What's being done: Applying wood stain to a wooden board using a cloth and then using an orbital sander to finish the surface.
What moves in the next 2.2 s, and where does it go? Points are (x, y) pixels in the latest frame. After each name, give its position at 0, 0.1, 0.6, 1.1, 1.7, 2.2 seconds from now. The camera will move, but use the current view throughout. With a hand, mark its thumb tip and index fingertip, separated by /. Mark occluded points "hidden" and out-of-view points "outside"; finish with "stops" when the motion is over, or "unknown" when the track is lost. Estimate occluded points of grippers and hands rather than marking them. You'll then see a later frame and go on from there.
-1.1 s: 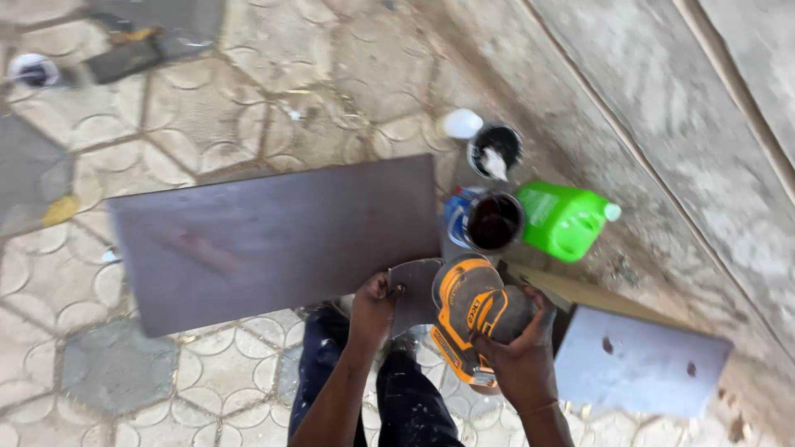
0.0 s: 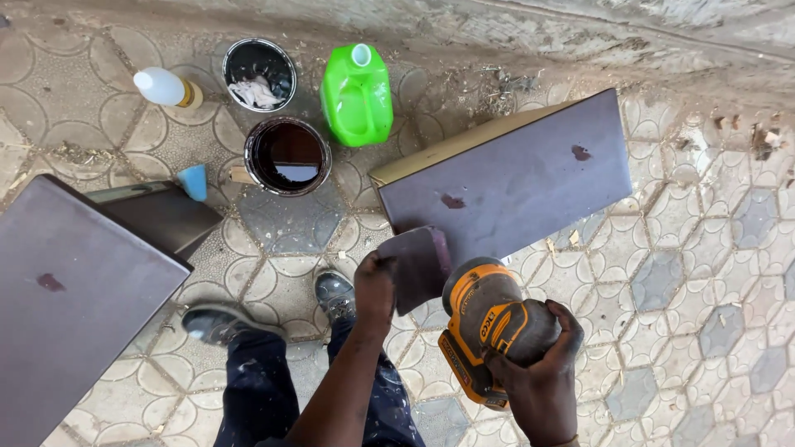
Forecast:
orange and black orbital sander: (494, 328) (489, 327) (493, 343) (546, 240) (558, 220) (557, 223)
dark sandpaper sheet: (415, 267) (398, 274) (371, 287) (380, 236) (389, 232) (389, 235)
left hand: (393, 262)/(399, 255) (369, 280)/(382, 269) (351, 292)/(346, 277) (464, 192)/(432, 149) (458, 178)/(440, 158) (461, 183)/(442, 159)
right hand: (491, 354)/(548, 307) (487, 355)/(544, 306) (490, 371)/(549, 318) (544, 265)/(583, 211) (552, 241)/(588, 185) (546, 242)/(592, 187)

